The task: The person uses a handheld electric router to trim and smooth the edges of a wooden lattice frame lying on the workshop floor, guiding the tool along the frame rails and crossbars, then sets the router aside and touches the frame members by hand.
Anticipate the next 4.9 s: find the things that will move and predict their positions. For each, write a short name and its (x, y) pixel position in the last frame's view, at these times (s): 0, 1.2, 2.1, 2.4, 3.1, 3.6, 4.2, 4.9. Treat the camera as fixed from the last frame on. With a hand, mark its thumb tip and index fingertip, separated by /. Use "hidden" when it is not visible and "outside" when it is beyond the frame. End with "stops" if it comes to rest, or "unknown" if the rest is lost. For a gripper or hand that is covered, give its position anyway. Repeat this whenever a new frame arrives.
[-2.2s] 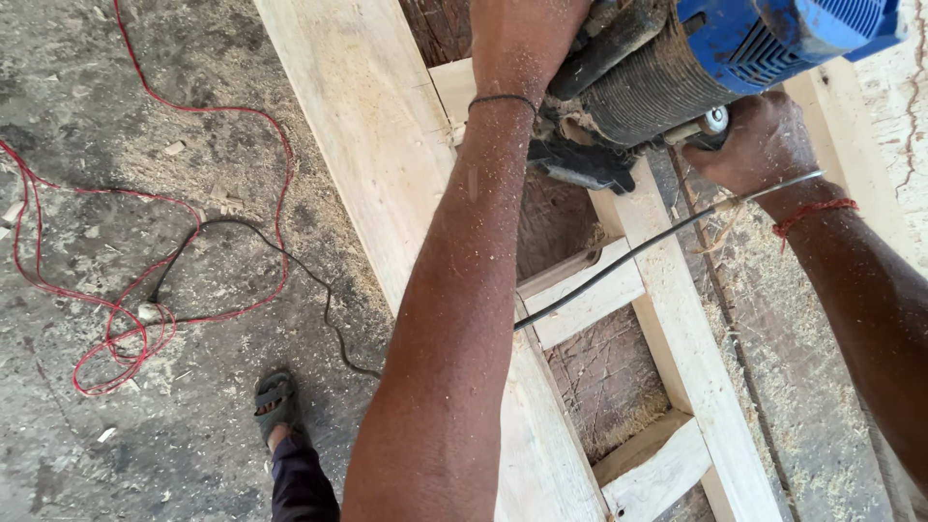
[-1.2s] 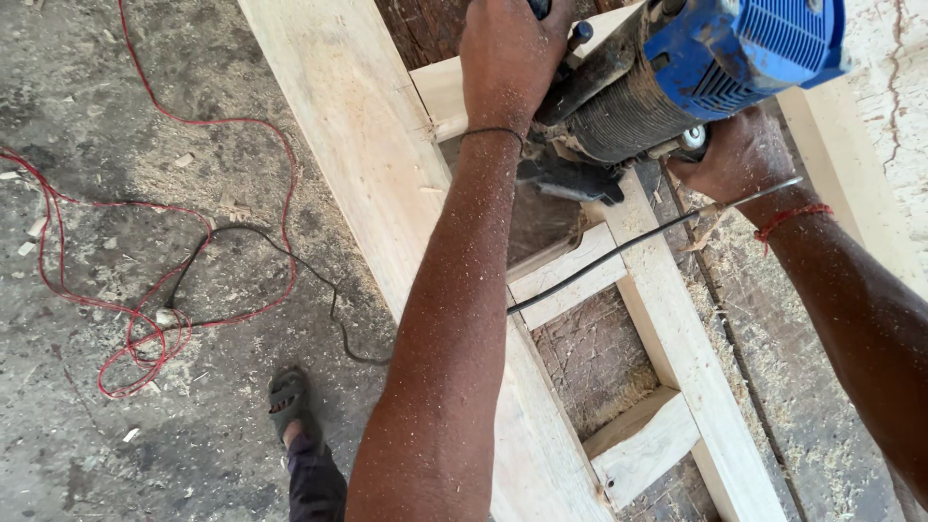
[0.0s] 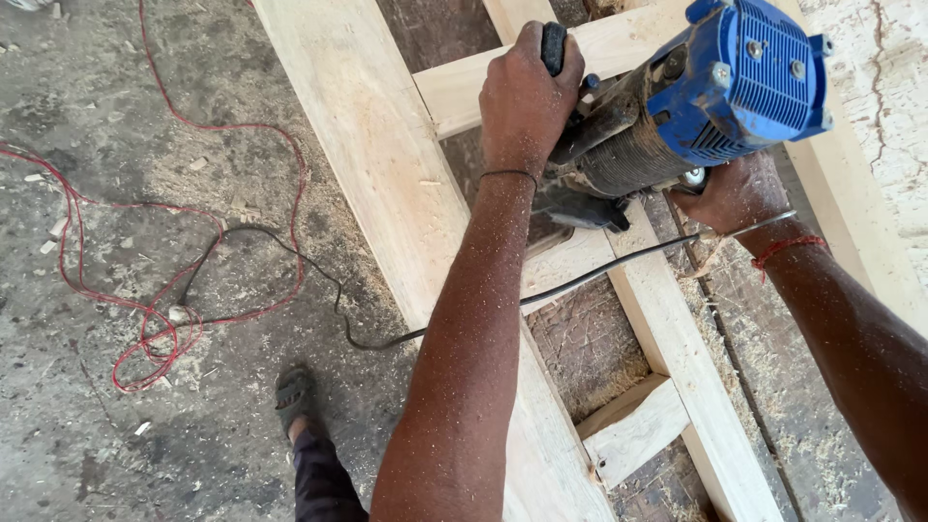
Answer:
blue electric router: (677, 116) (691, 184) (699, 194) (702, 193) (712, 184) (704, 186) (690, 193) (682, 193)
left hand: (572, 37)/(548, 46) (593, 118)/(571, 123) (605, 131)/(574, 123) (607, 129)/(577, 122) (618, 128)/(592, 117) (613, 132)/(584, 120) (598, 137)/(572, 130) (586, 142)/(562, 132)
right hand: (669, 200)/(681, 136) (677, 249)/(681, 202) (684, 260)/(697, 203) (686, 256)/(700, 202) (698, 248)/(710, 205) (691, 248)/(706, 198) (679, 251)/(696, 196) (679, 251)/(691, 211)

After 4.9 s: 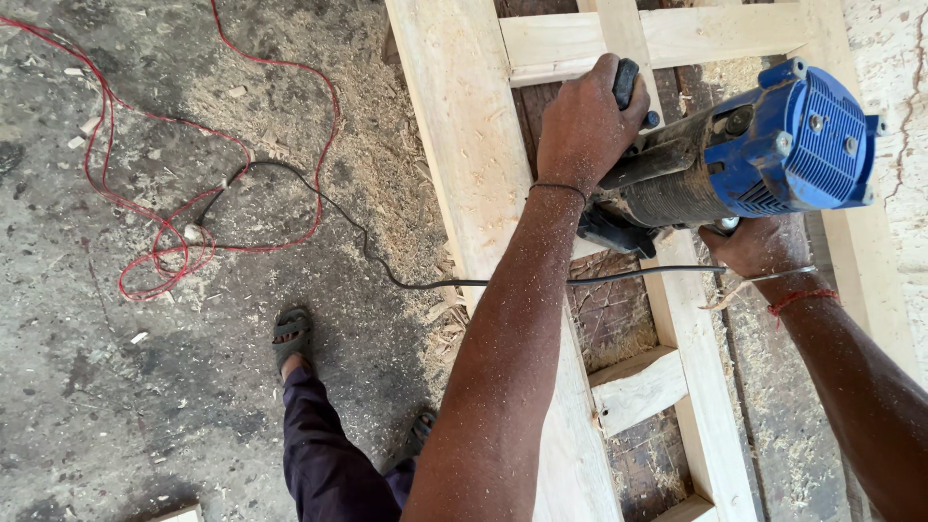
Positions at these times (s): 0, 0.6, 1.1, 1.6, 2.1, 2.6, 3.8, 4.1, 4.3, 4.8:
blue electric router: (719, 161) (708, 166) (744, 159) (759, 155) (768, 155) (753, 155) (649, 174) (626, 177) (612, 179) (605, 208)
left hand: (640, 81)/(616, 73) (631, 85)/(605, 72) (664, 80)/(636, 76) (688, 73)/(658, 70) (696, 72)/(664, 53) (676, 75)/(651, 70) (566, 95)/(550, 107) (539, 94)/(526, 112) (529, 96)/(514, 116) (535, 118)/(513, 129)
right hand: (700, 232)/(720, 193) (694, 234)/(713, 189) (712, 228)/(741, 179) (727, 224)/(752, 182) (733, 222)/(760, 178) (721, 226)/(745, 186) (654, 228)/(660, 191) (629, 230)/(639, 203) (620, 231)/(633, 204) (617, 253)/(610, 246)

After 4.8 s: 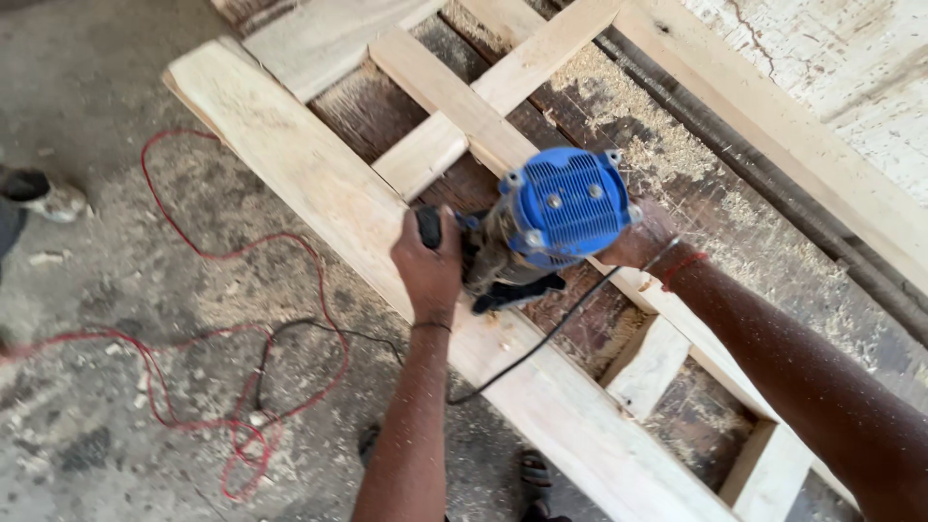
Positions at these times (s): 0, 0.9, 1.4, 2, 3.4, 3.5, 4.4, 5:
blue electric router: (548, 225) (506, 242) (519, 241) (543, 240) (503, 276) (508, 277) (501, 278) (488, 276)
left hand: (447, 208)/(437, 221) (432, 222)/(424, 238) (440, 223)/(425, 236) (452, 224)/(439, 233) (430, 241)/(420, 254) (431, 242)/(421, 254) (427, 244)/(418, 255) (418, 247)/(410, 258)
right hand: (587, 245)/(579, 241) (564, 258)/(558, 198) (562, 256)/(564, 204) (573, 257)/(574, 226) (552, 278)/(562, 237) (554, 279)/(564, 238) (542, 298)/(559, 230) (534, 300)/(552, 233)

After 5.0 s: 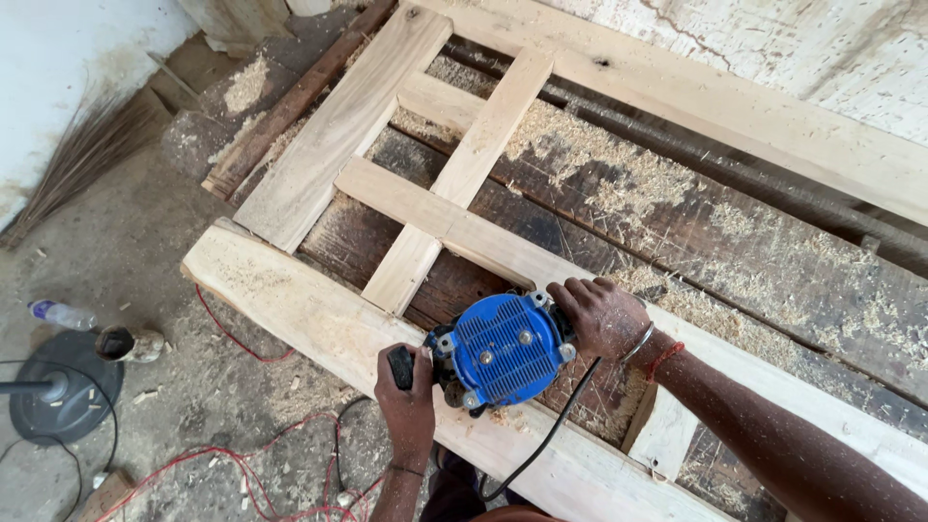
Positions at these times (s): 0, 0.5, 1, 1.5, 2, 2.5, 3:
right hand: (550, 360)/(552, 288) (554, 333)/(549, 287) (547, 333)/(548, 289) stops

